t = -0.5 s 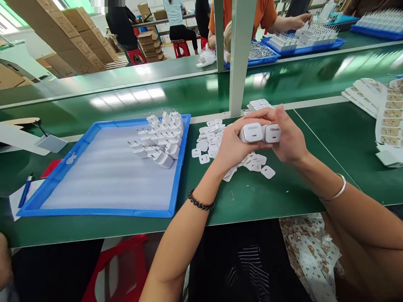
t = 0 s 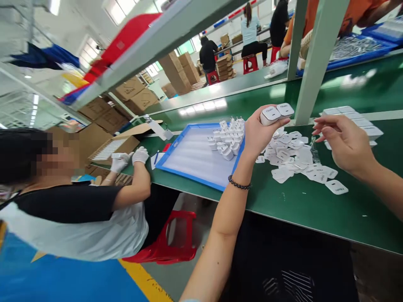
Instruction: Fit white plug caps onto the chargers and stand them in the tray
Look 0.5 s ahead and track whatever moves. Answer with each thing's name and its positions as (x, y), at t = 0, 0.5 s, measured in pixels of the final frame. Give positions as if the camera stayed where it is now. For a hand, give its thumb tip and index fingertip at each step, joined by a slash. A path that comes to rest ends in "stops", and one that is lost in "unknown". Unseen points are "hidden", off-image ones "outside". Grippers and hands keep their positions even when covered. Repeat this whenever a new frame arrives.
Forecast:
left hand: (286, 120)/(279, 110) (217, 151)/(213, 145)
right hand: (318, 127)/(310, 123) (303, 140)/(294, 141)

